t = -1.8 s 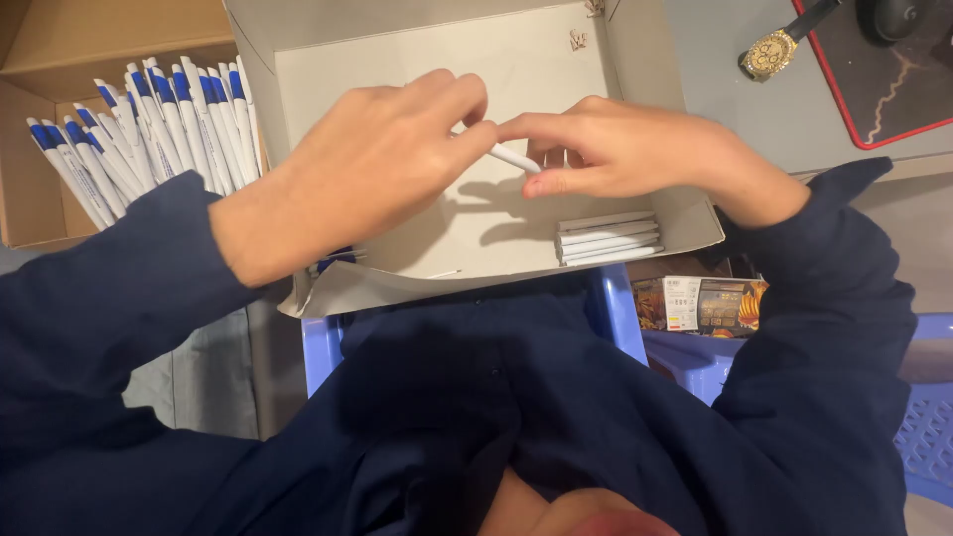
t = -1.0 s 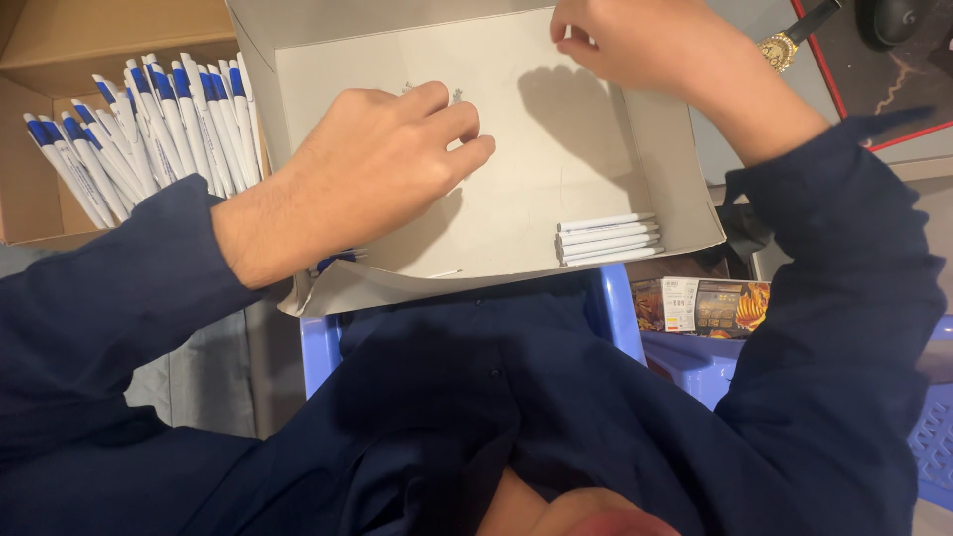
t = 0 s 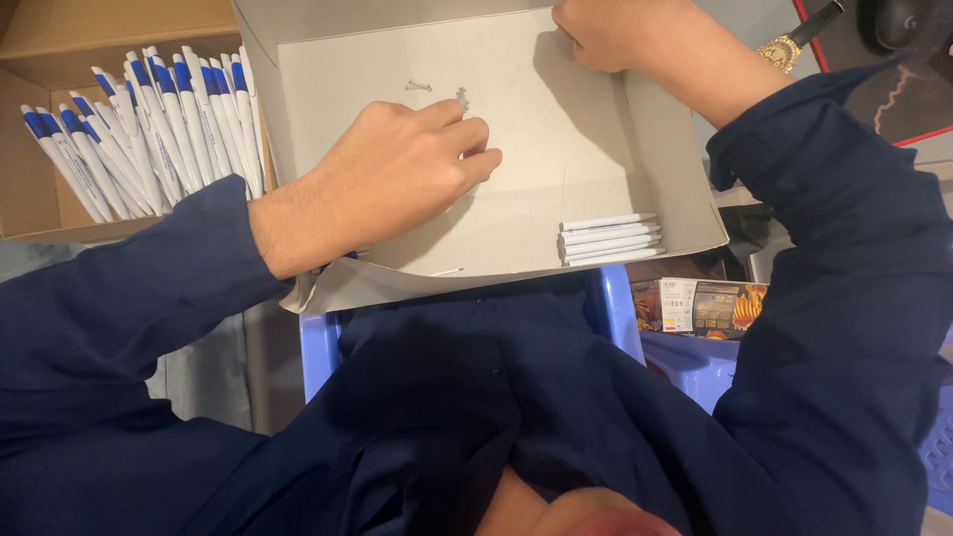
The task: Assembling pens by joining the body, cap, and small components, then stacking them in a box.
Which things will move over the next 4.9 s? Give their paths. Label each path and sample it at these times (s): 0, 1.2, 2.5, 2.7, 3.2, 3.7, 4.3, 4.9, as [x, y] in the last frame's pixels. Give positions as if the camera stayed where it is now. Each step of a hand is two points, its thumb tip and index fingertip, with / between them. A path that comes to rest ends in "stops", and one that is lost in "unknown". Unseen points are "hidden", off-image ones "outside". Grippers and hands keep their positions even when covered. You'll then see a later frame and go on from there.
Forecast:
white pen barrel: hidden [473, 175] [472, 177] [471, 176] [473, 173] [475, 185] [469, 164] [500, 156]
blue pen cap with white clip: hidden hidden [358, 220] [358, 220] [358, 220] [372, 209] [373, 164] [342, 112]
small metal ring: hidden [478, 161] hidden hidden hidden [493, 159] [492, 136] [491, 110]
left hand: [425, 136]/[443, 172] [480, 175]/[470, 171] [433, 187]/[390, 179] [350, 170]/[323, 184] [307, 169]/[322, 194] [357, 210]/[359, 212] [374, 166]/[352, 154] [329, 115]/[308, 106]
right hand: [590, 33]/[598, 37] [501, 157]/[489, 155] [480, 161]/[473, 148] [482, 159]/[474, 144] [485, 161]/[479, 145] [489, 182]/[482, 170] [498, 155]/[472, 152] [508, 142]/[480, 116]

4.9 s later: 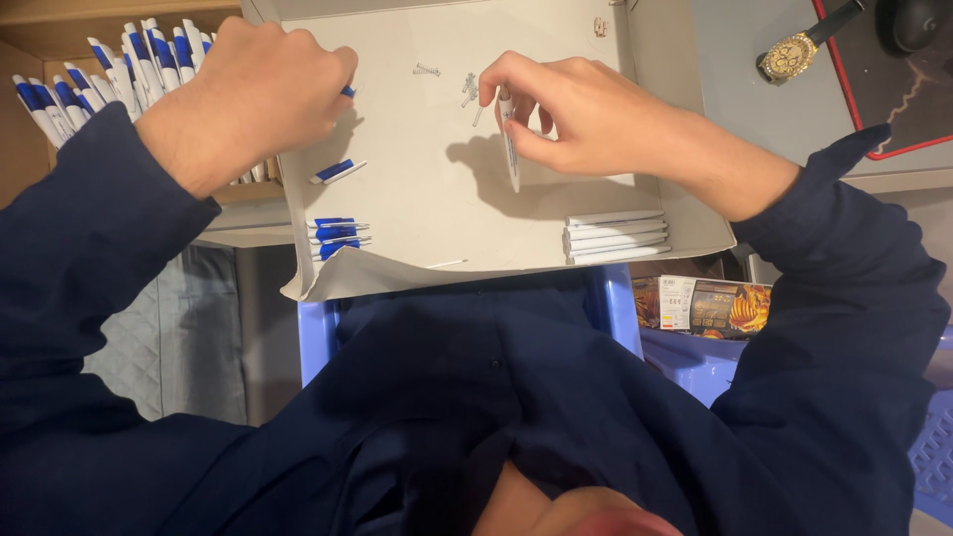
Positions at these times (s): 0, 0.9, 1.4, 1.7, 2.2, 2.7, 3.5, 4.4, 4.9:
white pen barrel: [509, 143] [508, 89] [513, 106] [520, 115] [524, 120] [518, 126] [507, 150] [516, 154] [516, 162]
blue pen cap with white clip: [347, 92] [412, 77] [430, 96] [445, 113] [453, 127] [429, 140] [415, 168] [430, 167] [429, 169]
small metal ring: [503, 94] [479, 74] [464, 96] hidden hidden hidden hidden hidden hidden
left hand: [333, 95]/[311, 85] [400, 84]/[412, 64] [420, 103]/[429, 84] [442, 124]/[454, 106] [457, 140]/[474, 115] [450, 148]/[461, 130] [430, 169]/[440, 152] [446, 170]/[455, 153] [446, 174]/[453, 157]
right hand: [518, 129]/[491, 101] [510, 98]/[463, 48] [499, 116]/[469, 68] [495, 125]/[479, 91] [502, 127]/[510, 108] [512, 136]/[504, 81] [576, 164]/[571, 142] [576, 154]/[576, 165] [571, 163]/[587, 185]

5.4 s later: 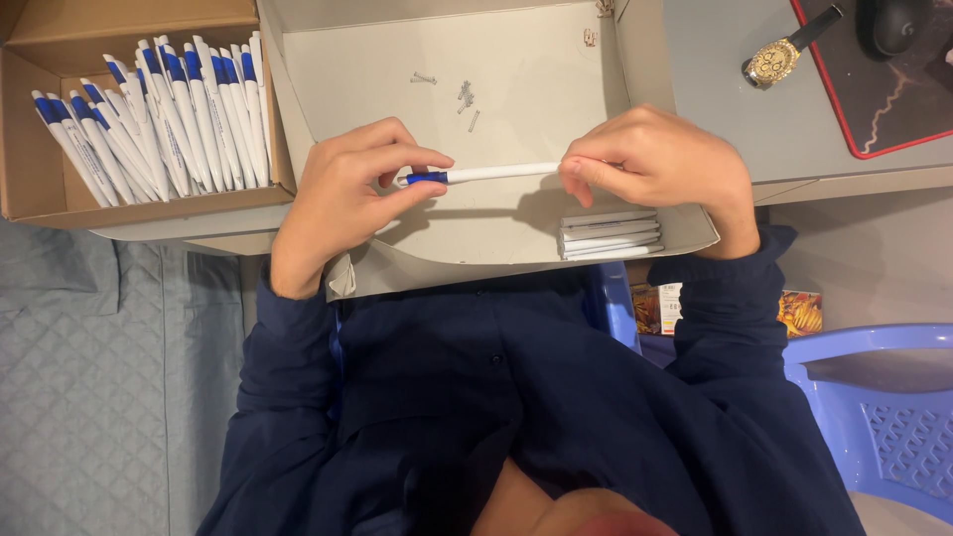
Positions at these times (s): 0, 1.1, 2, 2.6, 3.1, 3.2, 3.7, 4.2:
right hand: [570, 163]/[585, 201] [567, 168]/[555, 178] [563, 170]/[576, 197] [554, 171]/[580, 204] [562, 172]/[572, 173] [563, 169]/[569, 171] [561, 164]/[568, 182] [562, 163]/[567, 182]

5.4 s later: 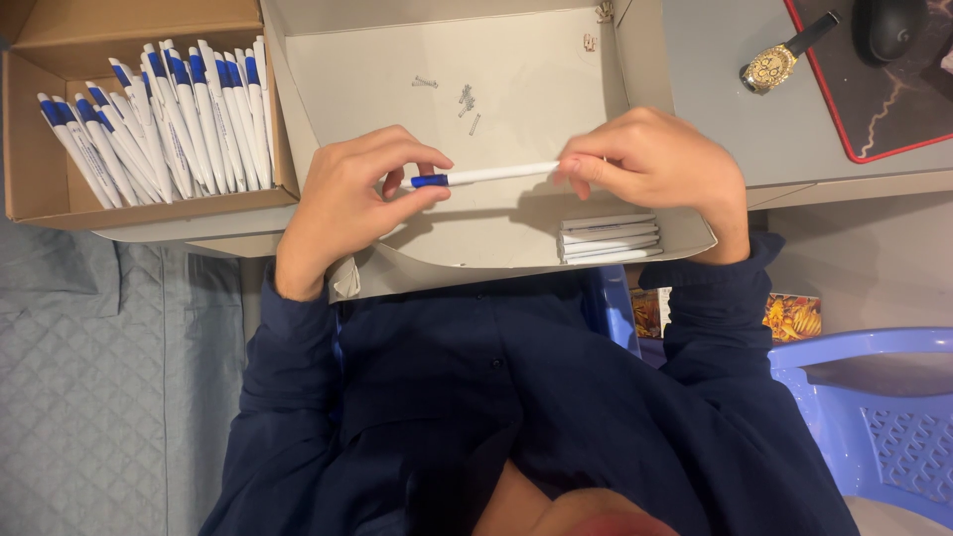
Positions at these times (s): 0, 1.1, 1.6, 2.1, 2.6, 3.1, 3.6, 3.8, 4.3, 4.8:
right hand: [565, 161]/[577, 193] [569, 158]/[562, 172] [567, 164]/[565, 178] [565, 161]/[575, 188] [569, 155]/[562, 170] [567, 165]/[553, 170] [564, 167]/[553, 179] [561, 169]/[554, 182] [561, 171]/[576, 196] [556, 165]/[582, 201]

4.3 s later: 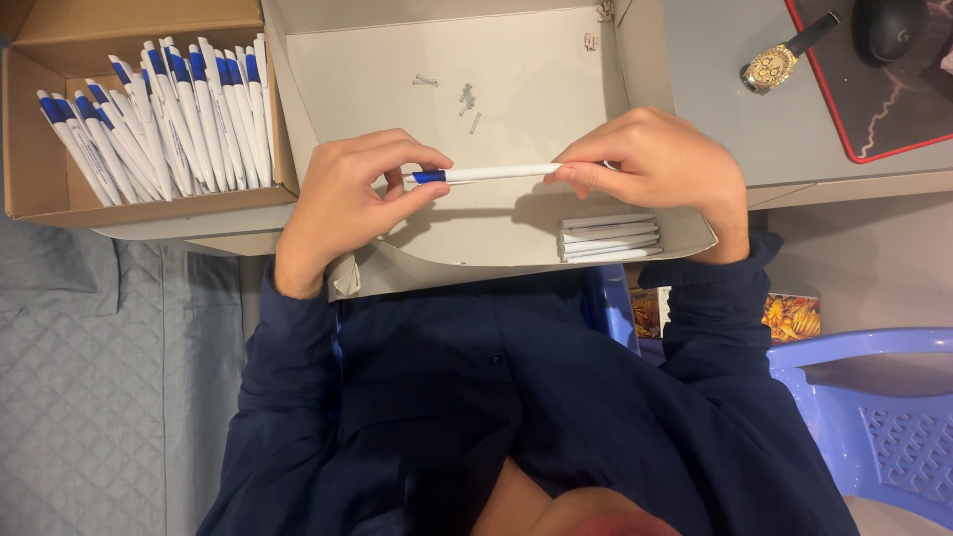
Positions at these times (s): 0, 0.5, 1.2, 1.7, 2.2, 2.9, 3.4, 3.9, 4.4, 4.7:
white pen barrel: [511, 171] [509, 174] [508, 171] [509, 175] [509, 175] [509, 176] [479, 163] [115, 104] [130, 156] [130, 156]
blue pen cap with white clip: [429, 177] [428, 178] [428, 179] [428, 182] [428, 182] [427, 182] [388, 159] [51, 19] hidden hidden
left hand: [439, 183]/[449, 170] [442, 187]/[450, 171] [440, 178]/[451, 180] [441, 189]/[449, 173] [442, 190]/[448, 172] [442, 187]/[448, 178] [417, 167]/[413, 152] [84, 3]/[53, 50] [88, 61]/[66, 76] [248, 362]/[271, 370]
right hand: [561, 170]/[575, 195] [556, 164]/[582, 200] [563, 168]/[558, 176] [564, 163]/[574, 189] [565, 166]/[578, 189] [565, 175]/[567, 190] [567, 175]/[564, 185] [561, 178]/[557, 185] [564, 178]/[562, 184] [566, 190]/[563, 193]

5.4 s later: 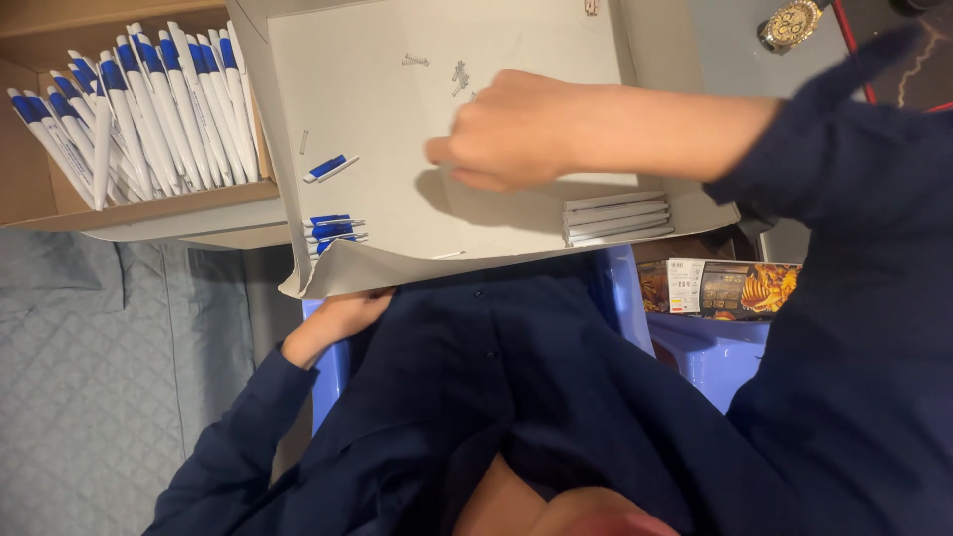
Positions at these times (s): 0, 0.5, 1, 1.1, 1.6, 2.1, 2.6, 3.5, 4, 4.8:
left hand: [395, 291]/[399, 290] [400, 280]/[399, 292] [406, 288]/[412, 294] [404, 288]/[405, 291] [421, 292]/[400, 302] [287, 342]/[313, 348] [337, 180]/[296, 210] [367, 220]/[354, 210] [349, 160]/[346, 158] [336, 238]/[315, 211]
right hand: [457, 171]/[467, 154] [337, 171]/[326, 165] [354, 149]/[351, 146] [360, 146]/[359, 142] [424, 230]/[406, 219] [501, 220]/[479, 183] [553, 225]/[570, 192] [548, 237]/[566, 206] [506, 261]/[505, 239] [491, 253]/[429, 273]

